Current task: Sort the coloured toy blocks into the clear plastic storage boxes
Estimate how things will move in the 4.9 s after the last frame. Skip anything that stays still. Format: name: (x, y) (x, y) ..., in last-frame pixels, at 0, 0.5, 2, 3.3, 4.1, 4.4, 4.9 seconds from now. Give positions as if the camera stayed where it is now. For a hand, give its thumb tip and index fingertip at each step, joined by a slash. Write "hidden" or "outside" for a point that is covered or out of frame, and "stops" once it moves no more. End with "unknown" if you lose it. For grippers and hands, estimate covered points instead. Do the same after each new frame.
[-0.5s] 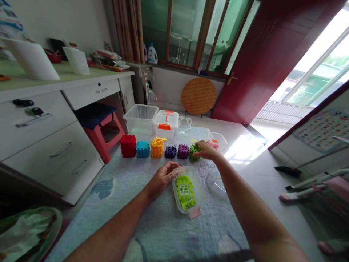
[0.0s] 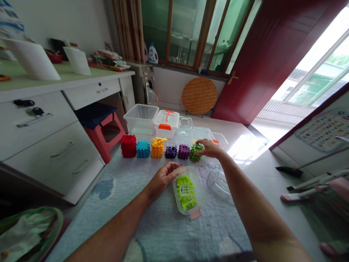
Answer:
small clear box with pink latches: (186, 194) (186, 195) (192, 186) (195, 186) (197, 185) stops
clear lid with handle: (219, 183) (219, 183) (196, 173) stops
lime green waffle blocks: (186, 192) (186, 192) (186, 192) (186, 192) (186, 192) (186, 192) (194, 180)
right hand: (198, 154)/(195, 144) (198, 155)/(192, 145) (206, 169)/(202, 170) (204, 179)/(216, 163) unknown

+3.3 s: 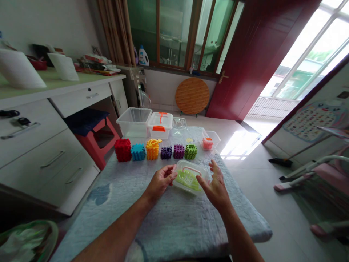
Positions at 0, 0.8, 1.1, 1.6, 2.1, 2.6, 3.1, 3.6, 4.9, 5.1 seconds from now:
small clear box with pink latches: (189, 182) (190, 180) (189, 180) (189, 179) (209, 167) (214, 159) (213, 158) (211, 157) (214, 155) (214, 155)
clear lid with handle: (190, 175) (190, 173) (190, 173) (190, 172) (210, 161) (215, 153) (214, 152) (212, 151) (215, 151) (215, 151)
lime green waffle blocks: (188, 180) (188, 180) (188, 180) (189, 177) (209, 167) (213, 159) (212, 160) (211, 158) hidden hidden

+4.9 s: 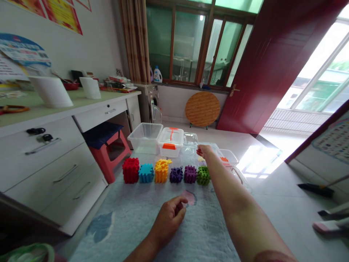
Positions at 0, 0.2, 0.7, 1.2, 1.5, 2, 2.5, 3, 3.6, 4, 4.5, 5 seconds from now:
clear hinged clamshell container: (192, 143) (192, 142) (208, 139) (186, 203) (188, 208) (189, 209) (178, 215) (179, 217) (177, 209) (182, 212) (184, 217) (185, 216)
left hand: (187, 209)/(190, 205) (186, 209)/(189, 205) (182, 202)/(185, 198) (153, 188)/(164, 180) (158, 187)/(169, 183) (169, 198)/(173, 183) (161, 191)/(161, 181) (161, 189)/(160, 187) (159, 188)/(158, 186) (164, 190)/(162, 189) (169, 194)/(166, 194) (169, 194)/(166, 194)

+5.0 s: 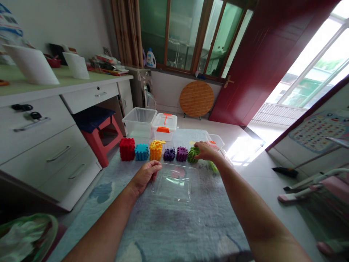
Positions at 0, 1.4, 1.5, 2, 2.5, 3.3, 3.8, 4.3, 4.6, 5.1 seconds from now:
green waffle blocks, open grid top: (194, 151) (179, 190) (180, 190) (185, 190) stops
green waffle blocks, solid top: hidden (193, 155) (193, 155) (193, 155) (192, 154) (171, 178) (168, 188) (169, 188) (172, 188) (174, 187)
right hand: (196, 157)/(195, 148) (181, 197)/(179, 185) (182, 196)/(179, 186) (196, 157)/(195, 150) (193, 161)/(194, 154) (171, 190)/(174, 177) (169, 195)/(172, 183) (171, 194)/(166, 188) (174, 195)/(166, 186) (194, 151)/(192, 148)

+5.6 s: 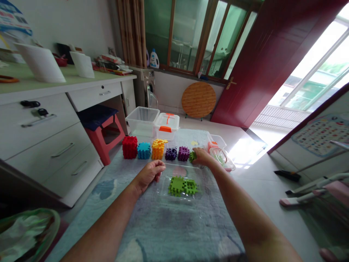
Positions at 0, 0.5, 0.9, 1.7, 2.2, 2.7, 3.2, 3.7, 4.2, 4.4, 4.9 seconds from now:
green waffle blocks, solid top: (193, 156) (193, 156) (192, 156) (169, 182) (167, 183) (170, 183) (176, 182) (177, 182) (175, 183) (175, 183) (179, 182)
right hand: (194, 162)/(192, 153) (195, 162)/(193, 155) (194, 163)/(193, 156) (169, 191)/(168, 180) (167, 190)/(166, 178) (171, 189)/(171, 179) (180, 189)/(176, 175) (179, 189)/(175, 176) (181, 190)/(176, 176) (181, 190)/(178, 177) (206, 181)/(204, 170)

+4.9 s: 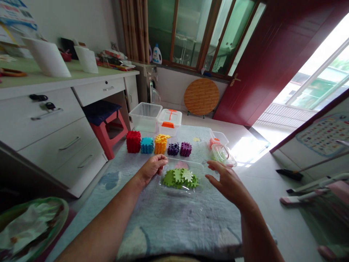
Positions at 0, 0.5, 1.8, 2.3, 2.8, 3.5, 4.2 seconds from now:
left hand: (169, 162)/(167, 162) (169, 161)/(166, 162) (166, 153)/(167, 160) (168, 157)/(167, 162) (168, 159)/(168, 161) stops
right hand: (207, 176)/(206, 164) (214, 221)/(212, 183) (183, 200)/(187, 164) (169, 197)/(174, 165) (173, 183)/(176, 164) (190, 163)/(186, 166) (188, 168)/(190, 169)

